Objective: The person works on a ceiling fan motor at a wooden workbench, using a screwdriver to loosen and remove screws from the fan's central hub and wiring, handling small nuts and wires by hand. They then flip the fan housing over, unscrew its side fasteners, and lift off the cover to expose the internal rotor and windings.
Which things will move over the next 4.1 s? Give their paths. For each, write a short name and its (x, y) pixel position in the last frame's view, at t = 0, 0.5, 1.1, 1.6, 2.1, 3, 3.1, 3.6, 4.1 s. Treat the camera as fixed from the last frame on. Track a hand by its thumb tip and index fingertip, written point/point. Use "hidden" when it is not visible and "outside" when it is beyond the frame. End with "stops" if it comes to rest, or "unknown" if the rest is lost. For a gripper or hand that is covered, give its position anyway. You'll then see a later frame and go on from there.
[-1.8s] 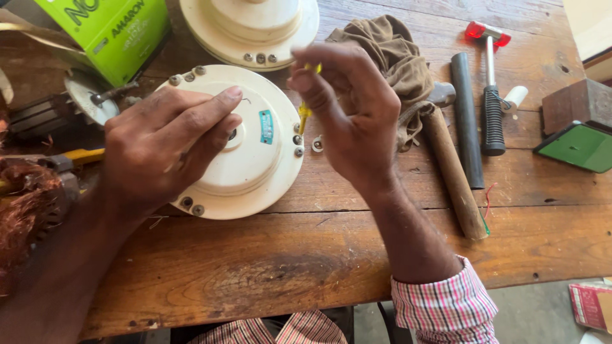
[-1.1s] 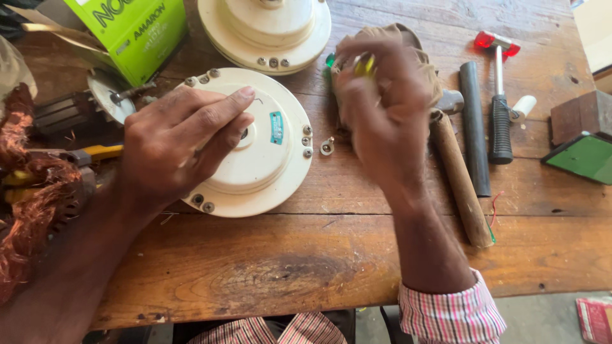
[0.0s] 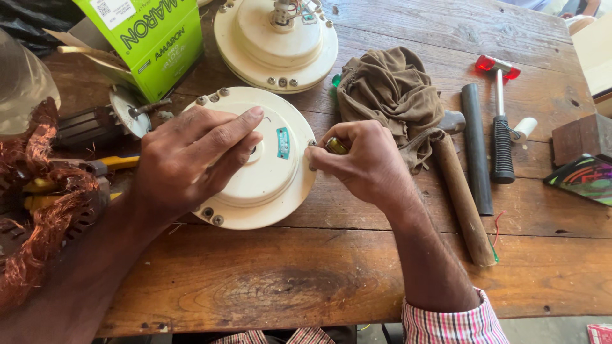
yellow screwdriver: (336, 146) (328, 141) (320, 130) (317, 134) (318, 99) (327, 103) (335, 105) (341, 130) (354, 136)
cream fan motor housing with teal sticker: (245, 157) (245, 157) (245, 157) (245, 157) (245, 157) (223, 149) (228, 150) (262, 155) (262, 155)
left hand: (257, 142)/(259, 114) (248, 135)/(249, 109) (228, 132)/(228, 104) (199, 125)/(196, 101) (183, 125)/(179, 98) (232, 118)/(238, 77) (231, 118)/(239, 87) (264, 136)/(273, 111) (279, 141)/(288, 116)
right hand: (308, 152)/(316, 157) (297, 147)/(309, 153) (292, 135)/(301, 141) (295, 143)/(313, 141) (290, 92)/(305, 96) (355, 76)/(343, 81) (365, 78)/(351, 82) (346, 100)/(351, 109) (344, 112)/(360, 118)

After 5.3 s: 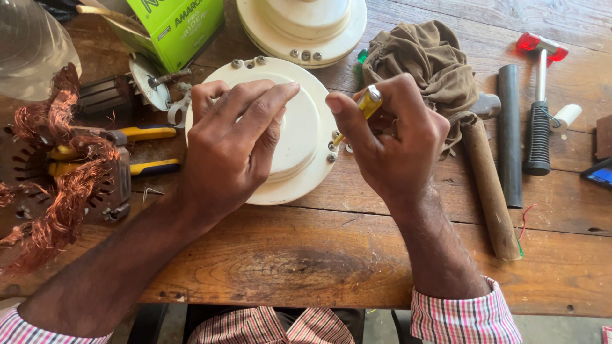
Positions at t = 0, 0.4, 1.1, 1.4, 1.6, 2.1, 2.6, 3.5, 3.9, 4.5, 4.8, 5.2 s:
yellow screwdriver: (360, 115) (357, 123) (310, 125) (296, 122) (273, 114) (252, 109) (233, 101) (230, 106) (260, 115) (319, 121) (341, 122) (349, 125)
left hand: (281, 114)/(290, 87) (279, 122)/(292, 95) (244, 108)/(250, 92) (232, 111)/(238, 96) (220, 104)/(224, 87) (198, 104)/(205, 88) (182, 103)/(188, 86) (185, 106)/(187, 90) (207, 113)/(212, 96) (256, 126)/(262, 106) (275, 133)/(284, 111) (283, 140)/(295, 115)
right hand: (335, 97)/(367, 107) (366, 75)/(347, 84) (320, 91)/(298, 92) (296, 91)/(291, 72) (264, 91)/(255, 72) (247, 91)/(245, 69) (215, 89)/(215, 67) (224, 98)/(220, 68) (252, 89)/(254, 61) (326, 101)/(327, 73) (347, 106)/(349, 77) (345, 116)/(362, 78)

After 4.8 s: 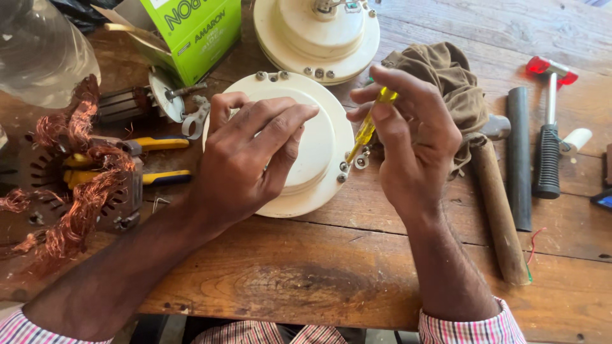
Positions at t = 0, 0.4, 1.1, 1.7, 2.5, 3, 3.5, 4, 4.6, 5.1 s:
yellow screwdriver: (369, 124) (376, 128) (391, 126) (360, 125) (303, 153) (299, 156) (292, 159) (290, 162) (285, 163) (281, 166)
left hand: (297, 133)/(309, 111) (304, 141)/(319, 115) (310, 162)/(327, 137) (315, 181)/(304, 144) (314, 174)/(292, 157) (312, 175)/(289, 159) (308, 178)/(284, 163) (306, 179)/(286, 161) (299, 181)/(280, 163) (297, 185)/(278, 165)
right hand: (377, 107)/(379, 76) (373, 118)/(392, 79) (384, 122)/(412, 88) (352, 118)/(363, 91) (557, 168)/outside unknown

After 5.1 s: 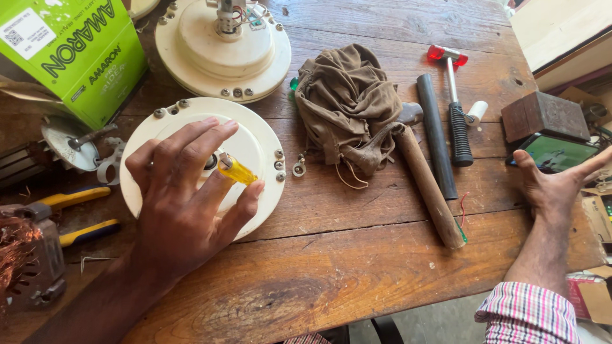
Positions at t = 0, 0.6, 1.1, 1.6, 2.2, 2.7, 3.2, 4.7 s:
yellow screwdriver: (238, 172) (229, 175) (227, 176) (229, 177) (224, 181) (222, 184) (224, 187) (329, 161)
left hand: (259, 187)/(235, 172) (252, 190)/(228, 173) (250, 192)/(226, 177) (250, 193)/(226, 179) (247, 196)/(224, 178) (245, 200)/(220, 185) (249, 202)/(224, 186) (251, 183)/(256, 162)
right hand: (507, 146)/outside (500, 145)/outside (502, 146)/outside (498, 148)/outside (498, 151)/outside (494, 145)/outside (587, 138)/(584, 168) (313, 166)/(353, 137)

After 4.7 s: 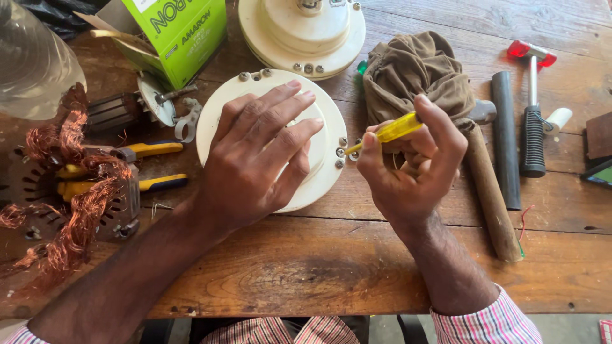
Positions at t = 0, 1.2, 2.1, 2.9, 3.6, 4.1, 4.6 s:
yellow screwdriver: (390, 132) (357, 150) (372, 155) (435, 136) (474, 114) (438, 130) (455, 139)
cream fan motor housing with teal sticker: (272, 140) (272, 140) (272, 140) (272, 140) (272, 140) (288, 135) (324, 163)
left hand: (303, 143)/(313, 120) (332, 176)/(319, 151) (336, 181)/(324, 155) (337, 179)/(316, 154) (399, 178)/(402, 164) (311, 115)/(298, 104) (274, 91)/(295, 109)
right hand: (369, 138)/(424, 106) (347, 155)/(369, 122) (363, 155)/(375, 121) (469, 121)/(519, 101) (470, 89)/(488, 70) (427, 100)/(425, 95) (439, 115)/(439, 107)

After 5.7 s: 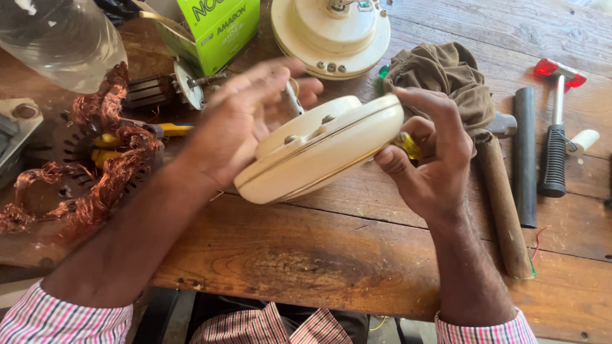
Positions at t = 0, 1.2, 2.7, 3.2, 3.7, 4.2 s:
yellow screwdriver: (409, 145) (470, 115) (428, 102) (433, 116) (477, 145) (404, 212)
cream fan motor housing with teal sticker: (318, 148) (324, 106) (323, 115) (320, 121) stops
left hand: (282, 70)/(303, 65) (382, 132)/(377, 52) (373, 141)/(373, 61) (370, 153)/(371, 70) (385, 147)/(377, 64) (394, 123)/(361, 49)
right hand: (376, 158)/(402, 98) (490, 105)/(480, 108) (403, 80)/(423, 88) (417, 97)/(429, 99) (469, 130)/(466, 120) (401, 215)/(392, 197)

